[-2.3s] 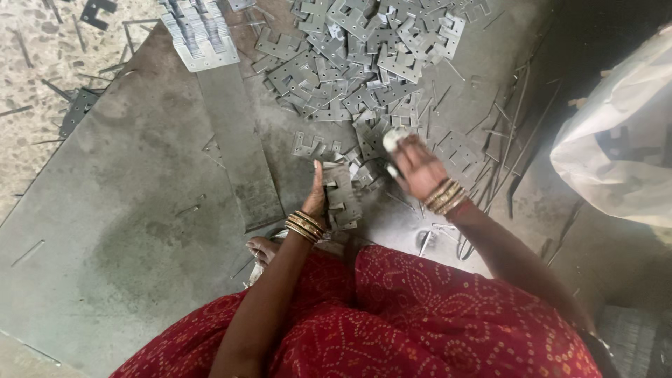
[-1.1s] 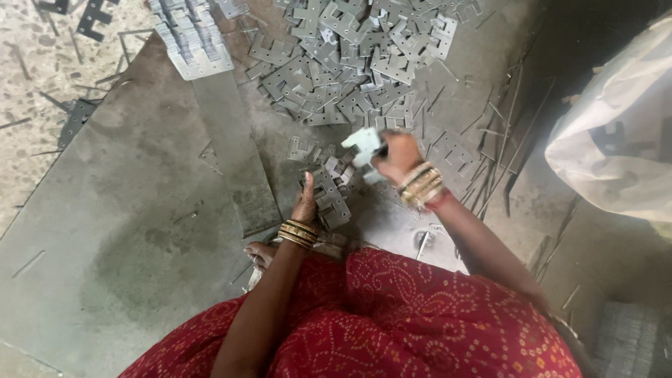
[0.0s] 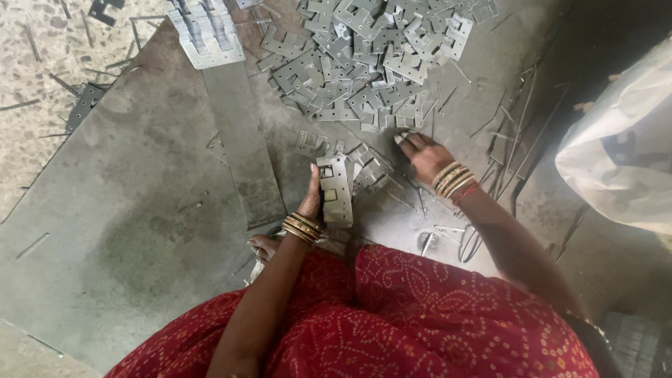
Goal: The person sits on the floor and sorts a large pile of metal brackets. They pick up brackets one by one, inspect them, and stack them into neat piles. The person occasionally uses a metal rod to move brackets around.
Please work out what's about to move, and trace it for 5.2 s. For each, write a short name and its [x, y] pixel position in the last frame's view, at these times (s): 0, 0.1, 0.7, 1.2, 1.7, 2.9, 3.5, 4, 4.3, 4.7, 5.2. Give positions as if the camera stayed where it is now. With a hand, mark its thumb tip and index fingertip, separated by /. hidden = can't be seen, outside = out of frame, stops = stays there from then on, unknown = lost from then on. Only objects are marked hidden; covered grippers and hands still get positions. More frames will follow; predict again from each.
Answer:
E-shaped metal plate: hidden hidden [404, 96] [402, 99] [342, 180] hidden hidden hidden hidden hidden hidden
E-shaped metal plate: hidden hidden hidden hidden [408, 105] [376, 167] hidden hidden hidden hidden hidden
E-shaped metal plate: hidden hidden hidden hidden hidden hidden [392, 161] [330, 185] [330, 183] [331, 181] hidden
E-shaped metal plate: hidden hidden hidden hidden hidden [415, 109] [415, 109] [417, 106] [429, 128] [433, 132] hidden
left hand: [310, 165]/[346, 180] [311, 164]/[345, 179] [305, 175]/[334, 182] [334, 184]/[342, 188] [332, 179]/[336, 174] [330, 184]/[339, 179] [335, 182]/[343, 177] [314, 179]/[337, 182] [304, 172]/[337, 176] [314, 177]/[340, 179] [325, 169]/[346, 168]
right hand: [410, 163]/[399, 134] [416, 165]/[402, 136] [412, 109]/[419, 71] [417, 135]/[414, 103] [421, 140]/[415, 112] [400, 153]/[400, 134] [409, 168]/[407, 149] [427, 120]/[418, 95] [439, 141]/[444, 120] [446, 141]/[454, 124] [405, 148]/[408, 122]

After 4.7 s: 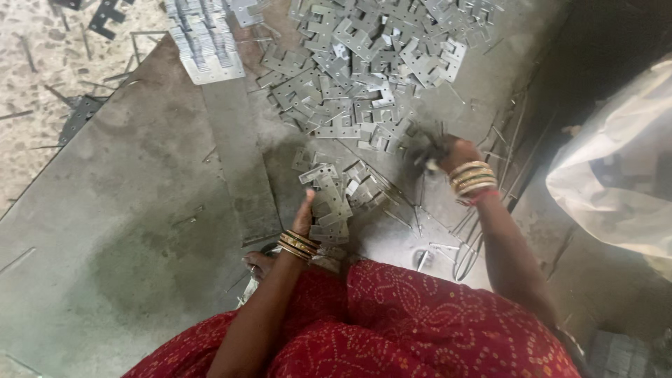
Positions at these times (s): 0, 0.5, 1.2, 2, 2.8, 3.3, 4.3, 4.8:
stack of E-shaped metal plates: [329, 210] [337, 203] [334, 203] [327, 201] [317, 199] [300, 198] [262, 190] [274, 191]
E-shaped metal plate: hidden hidden hidden [395, 169] [524, 139] hidden hidden hidden
left hand: [309, 189]/[334, 191] [320, 181]/[340, 181] [315, 182]/[335, 178] [317, 184]/[331, 180] [308, 189]/[323, 182] [276, 214]/[276, 193] [207, 173]/[232, 155] [272, 210]/[258, 181]
right hand: [437, 157]/[444, 141] [398, 163]/[401, 138] [403, 165]/[398, 141] [395, 175]/[399, 162] [530, 154]/[541, 143] [333, 195]/[327, 160] [284, 198]/[272, 156] [287, 203]/[280, 159]

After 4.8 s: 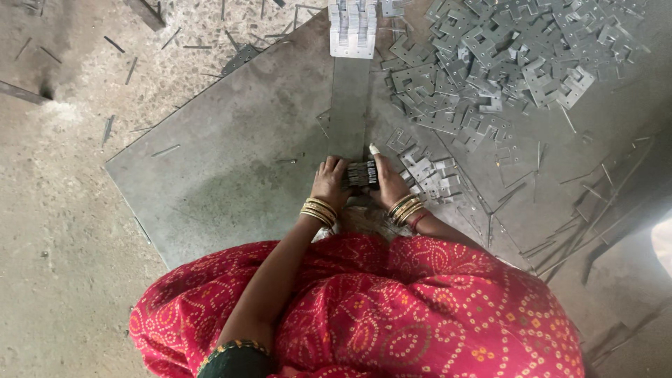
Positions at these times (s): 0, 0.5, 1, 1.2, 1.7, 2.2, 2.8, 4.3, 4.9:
stack of E-shaped metal plates: [359, 174] [359, 177] [357, 131] [353, 94] [355, 67] stops
left hand: [352, 190]/[350, 160] [351, 193]/[350, 158] [350, 147]/[352, 116] [347, 115]/[346, 77] [372, 99]/[376, 69] [409, 123]/[399, 78] [426, 162]/[424, 121] [475, 198]/[490, 182] [438, 169]/[424, 147]
right hand: [366, 189]/[375, 147] [364, 199]/[373, 156] [412, 202]/[423, 173] [430, 208]/[443, 186] [497, 165]/[505, 147] [490, 127]/[504, 101] [485, 120]/[505, 92] [495, 136]/[503, 130] [520, 146]/[526, 132]

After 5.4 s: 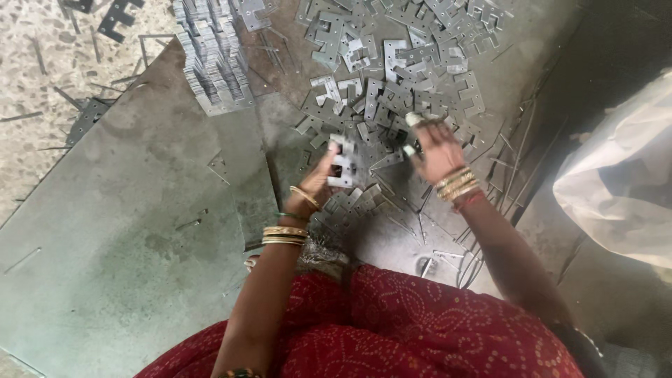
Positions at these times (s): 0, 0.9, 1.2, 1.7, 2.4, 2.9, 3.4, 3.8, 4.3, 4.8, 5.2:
stack of E-shaped metal plates: [341, 161] [361, 172] [364, 169] [369, 172] [364, 171] [357, 175] [372, 182] [366, 177] [363, 175] [351, 173] [341, 179]
E-shaped metal plate: hidden [308, 28] [268, 71] stops
E-shaped metal plate: hidden hidden hidden [445, 140] [365, 171] hidden hidden hidden hidden hidden hidden
E-shaped metal plate: hidden hidden hidden hidden hidden [461, 126] [460, 127] [368, 173] hidden hidden hidden
left hand: [333, 146]/[353, 149] [355, 163]/[365, 158] [351, 148]/[377, 156] [368, 160]/[376, 152] [347, 149]/[376, 154] [341, 154]/[365, 161] [359, 157]/[382, 167] [349, 157]/[372, 162] [338, 155]/[372, 162] [323, 152]/[359, 159] [318, 158]/[350, 165]
right hand: [415, 154]/[418, 126] [437, 120]/[437, 90] [431, 152]/[437, 129] [457, 163]/[455, 147] [446, 144]/[445, 135] [448, 147]/[456, 128] [467, 135]/[472, 108] [438, 142]/[446, 126] [431, 115]/[444, 108] [416, 110]/[395, 83] [412, 136]/[399, 101]

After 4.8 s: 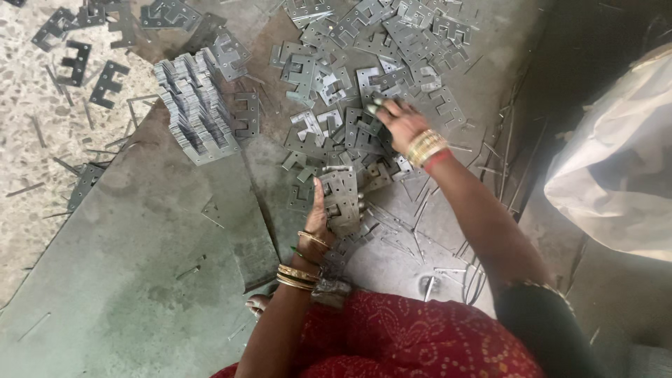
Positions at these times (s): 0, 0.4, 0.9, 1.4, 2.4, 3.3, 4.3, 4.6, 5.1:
stack of E-shaped metal plates: [341, 197] [332, 204] [334, 208] [342, 216] [341, 222] [342, 229] [331, 225] [333, 222] [336, 230]
E-shaped metal plate: hidden [371, 143] [384, 165] [342, 221] hidden hidden hidden hidden hidden
E-shaped metal plate: hidden hidden hidden hidden hidden hidden [366, 142] [368, 161] [339, 234]
left hand: [310, 181]/[348, 183] [306, 187]/[340, 189] [319, 194]/[338, 191] [324, 199]/[348, 201] [324, 207]/[346, 205] [311, 202]/[346, 206] [311, 211]/[335, 213] [317, 212]/[344, 217] [324, 211]/[339, 212]
right hand: [396, 128]/[372, 106] [397, 152]/[379, 121] [395, 166]/[393, 155] [414, 167]/[430, 147] [398, 175]/[387, 157] [412, 171]/[389, 152] [387, 132]/[360, 123] [381, 164]/[371, 149] [420, 153]/[398, 148]

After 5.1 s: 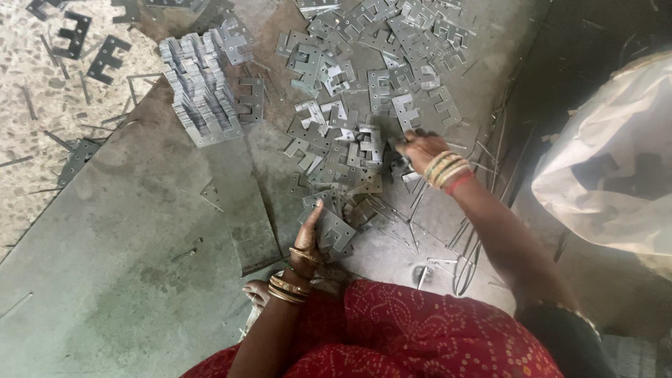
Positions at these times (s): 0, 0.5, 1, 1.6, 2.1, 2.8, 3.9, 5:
E-shaped metal plate: hidden hidden hidden hidden hidden hidden [386, 176] [373, 193]
left hand: [319, 204]/[334, 206] [317, 200]/[336, 207] [306, 202]/[326, 202] [308, 202]/[325, 201] [311, 202]/[328, 199] [318, 204]/[334, 203] [308, 203]/[331, 199] [315, 207]/[334, 207]
right hand: [415, 151]/[394, 146] [377, 157]/[387, 131] [374, 165]/[371, 147] [376, 178]/[362, 165] [403, 165]/[423, 143] [421, 181]/[419, 152] [399, 185]/[387, 159] [396, 186]/[394, 168]

